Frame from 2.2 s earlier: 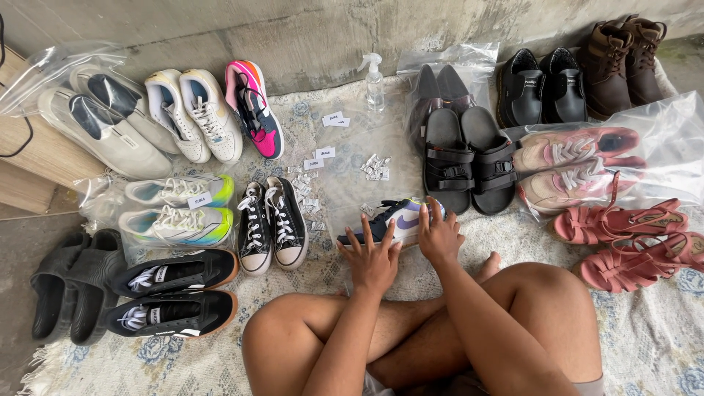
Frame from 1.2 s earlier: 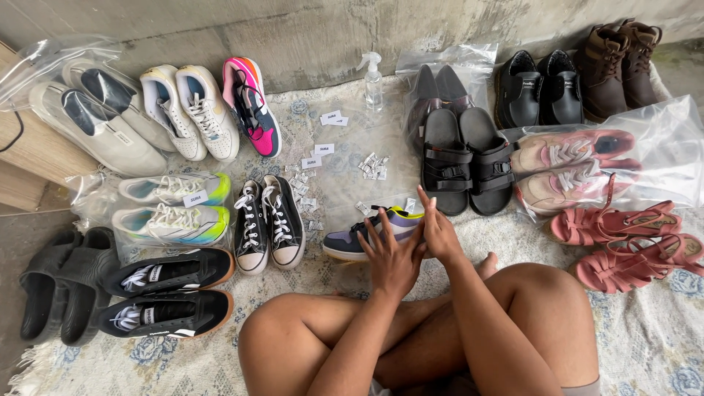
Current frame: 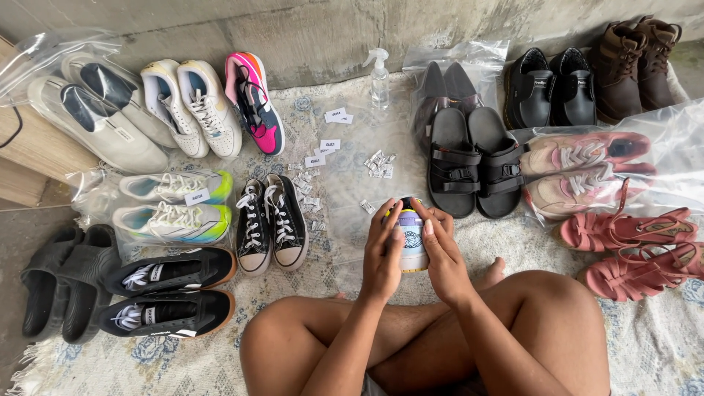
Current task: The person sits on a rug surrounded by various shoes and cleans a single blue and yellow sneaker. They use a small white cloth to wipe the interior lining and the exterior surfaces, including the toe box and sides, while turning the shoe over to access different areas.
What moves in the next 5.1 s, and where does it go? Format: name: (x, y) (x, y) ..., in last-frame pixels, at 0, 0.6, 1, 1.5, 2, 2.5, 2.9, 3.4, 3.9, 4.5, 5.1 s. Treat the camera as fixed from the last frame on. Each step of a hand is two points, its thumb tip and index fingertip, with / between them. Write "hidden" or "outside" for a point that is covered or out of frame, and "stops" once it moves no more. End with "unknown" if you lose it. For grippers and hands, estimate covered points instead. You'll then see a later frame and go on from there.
left hand: (399, 232)/(400, 202) (408, 232)/(407, 221) (403, 228)/(407, 212) (392, 227)/(406, 211) (410, 237)/(409, 218) (388, 230)/(400, 207) (368, 229)/(379, 208) (385, 237)/(378, 216) (380, 233)/(378, 215) (358, 232)/(345, 216) (367, 235)/(355, 217)
right hand: (429, 227)/(417, 200) (411, 233)/(415, 204) (419, 225)/(419, 207) (427, 221)/(419, 197) (411, 229)/(398, 201) (396, 226)/(389, 200) (389, 228)/(396, 208) (415, 226)/(432, 212) (399, 231)/(410, 211) (431, 224)/(442, 210) (429, 226)/(435, 213)

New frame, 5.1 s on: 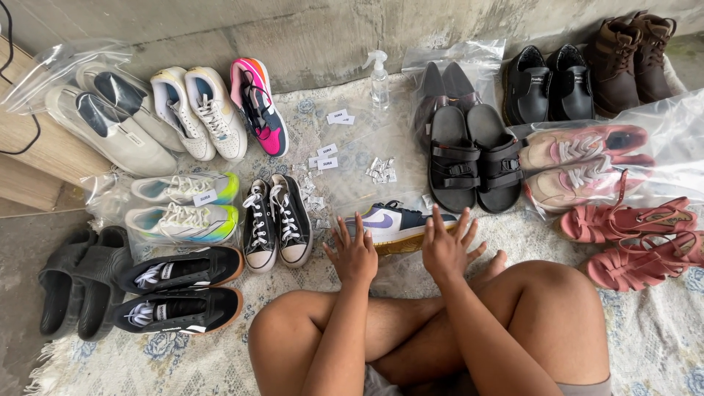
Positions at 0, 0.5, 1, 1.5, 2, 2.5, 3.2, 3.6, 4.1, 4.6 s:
navy, purple and white sneaker with yellow lining: (398, 227) (401, 227) (397, 227) (401, 226) (399, 226) (397, 225) (394, 233) (386, 236) (393, 225) (385, 218)
left hand: (368, 230)/(356, 213) (390, 233)/(385, 210) (370, 228)/(356, 208) (379, 233)/(372, 207) (389, 229)/(371, 208) (394, 229)/(361, 204) (392, 223)/(373, 201) (411, 225)/(390, 199) (432, 253)/(400, 192) (395, 229)/(385, 209)
right hand: (429, 220)/(434, 208) (404, 228)/(407, 209) (433, 217)/(451, 193) (434, 218)/(449, 211) (406, 222)/(440, 205) (412, 215)/(428, 204) (429, 204)/(412, 207) (425, 201)/(395, 205) (424, 206)/(396, 193) (389, 229)/(388, 205)

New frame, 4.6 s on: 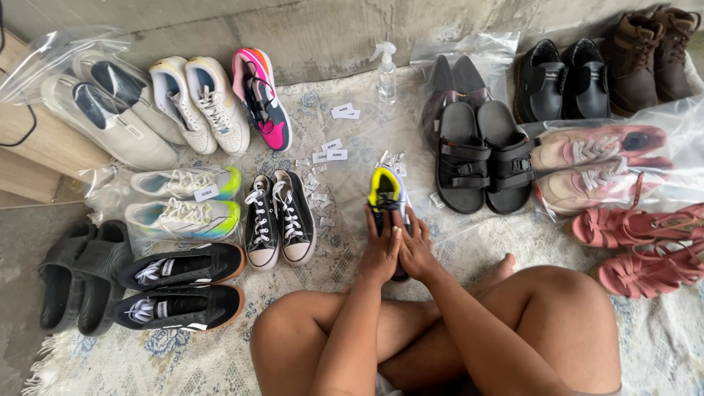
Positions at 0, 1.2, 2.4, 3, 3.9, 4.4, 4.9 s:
navy, purple and white sneaker with yellow lining: (389, 220) (392, 222) (393, 210) (389, 198) (394, 196) (393, 206) (395, 224)
left hand: (400, 231)/(389, 210) (400, 258)/(393, 232) (401, 233)/(393, 214) (384, 219)/(382, 204) (399, 234)/(384, 203) (393, 222)/(391, 210) (398, 245)/(381, 233)
right hand: (393, 231)/(392, 206) (398, 264)/(409, 233) (398, 234)/(407, 207) (413, 213)/(406, 203) (416, 211)/(408, 197) (409, 218)/(403, 212) (401, 234)/(420, 230)

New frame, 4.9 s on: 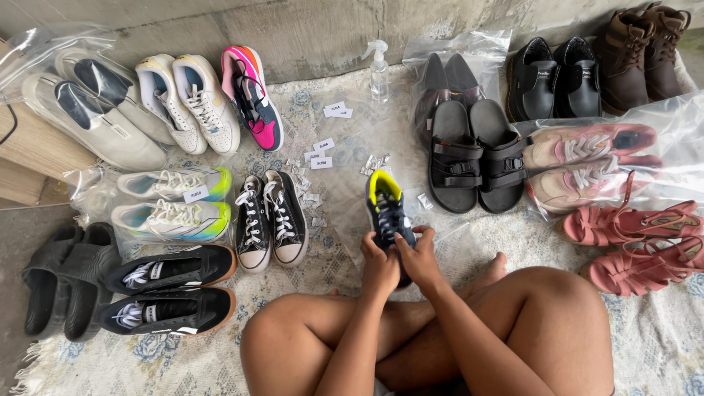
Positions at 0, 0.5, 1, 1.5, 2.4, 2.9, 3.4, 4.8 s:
left hand: (392, 246)/(376, 232) (385, 240)/(375, 206) (386, 240)/(364, 219) (393, 261)/(377, 231) (388, 262)/(367, 221) (389, 213)/(390, 211) (390, 200)/(386, 207) (390, 203)/(388, 210)
right hand: (396, 234)/(414, 229) (391, 226)/(397, 198) (389, 234)/(400, 206) (394, 254)/(396, 226) (394, 249)/(393, 217) (388, 245)/(392, 212) stops

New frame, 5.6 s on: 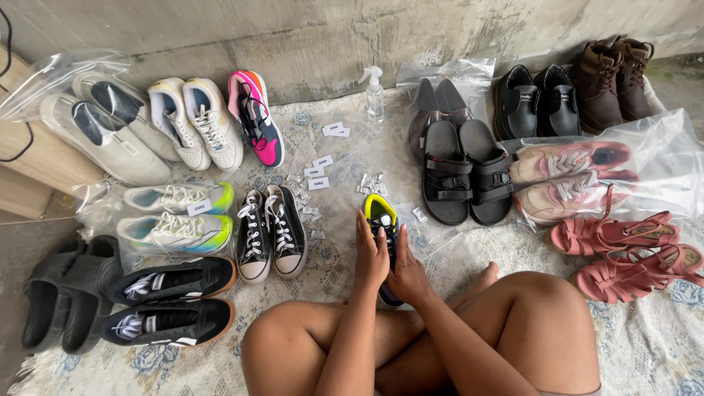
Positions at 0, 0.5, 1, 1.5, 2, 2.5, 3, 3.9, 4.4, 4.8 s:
navy, purple and white sneaker with yellow lining: (383, 244) (384, 240) (385, 241) (385, 239) (381, 230) stops
left hand: (381, 232)/(359, 212) (414, 267)/(384, 250) (420, 278)/(392, 262) (419, 264)/(372, 245) (385, 248)/(378, 228) (381, 244)/(383, 237) (378, 240)/(383, 236) (364, 236)/(375, 245) (387, 241)/(383, 240) (385, 245)/(375, 258)
right hand: (381, 263)/(403, 222) (393, 293)/(393, 252) (401, 290)/(400, 249) (377, 277)/(383, 233) (391, 253)/(392, 231) (395, 238)/(390, 235) (400, 243)/(390, 238) (403, 249)/(390, 241) (399, 238)/(387, 230) (402, 234)/(397, 237)

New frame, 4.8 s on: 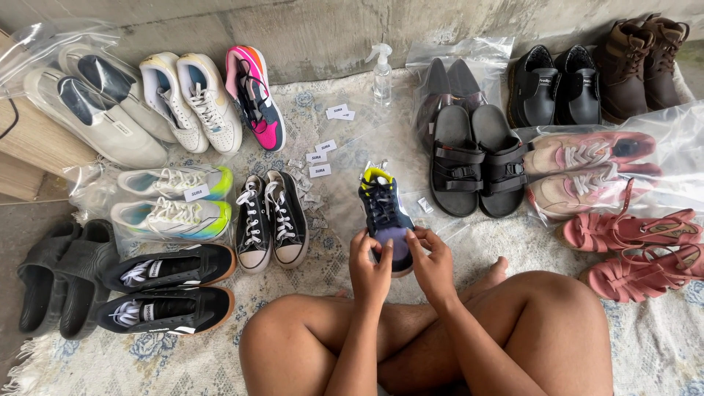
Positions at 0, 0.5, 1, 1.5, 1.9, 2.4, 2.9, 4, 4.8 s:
navy, purple and white sneaker with yellow lining: (386, 219) (386, 234) (384, 228) (385, 222) (386, 222) (385, 243) (394, 226) (387, 232) (384, 232)
left hand: (390, 241)/(379, 253) (401, 252)/(383, 236) (407, 258)/(395, 224) (407, 247)/(392, 213) (404, 253)/(405, 214) (394, 252)/(398, 217) (388, 238)/(401, 218) (391, 252)/(389, 228) (397, 253)/(387, 230)
right hand: (409, 230)/(403, 233) (405, 242)/(402, 225) (404, 235)/(399, 211) (396, 220)/(397, 203) (409, 217)/(406, 197) (411, 212)/(409, 184) (404, 217)/(417, 198) (397, 239)/(399, 214) (399, 233)/(401, 212)

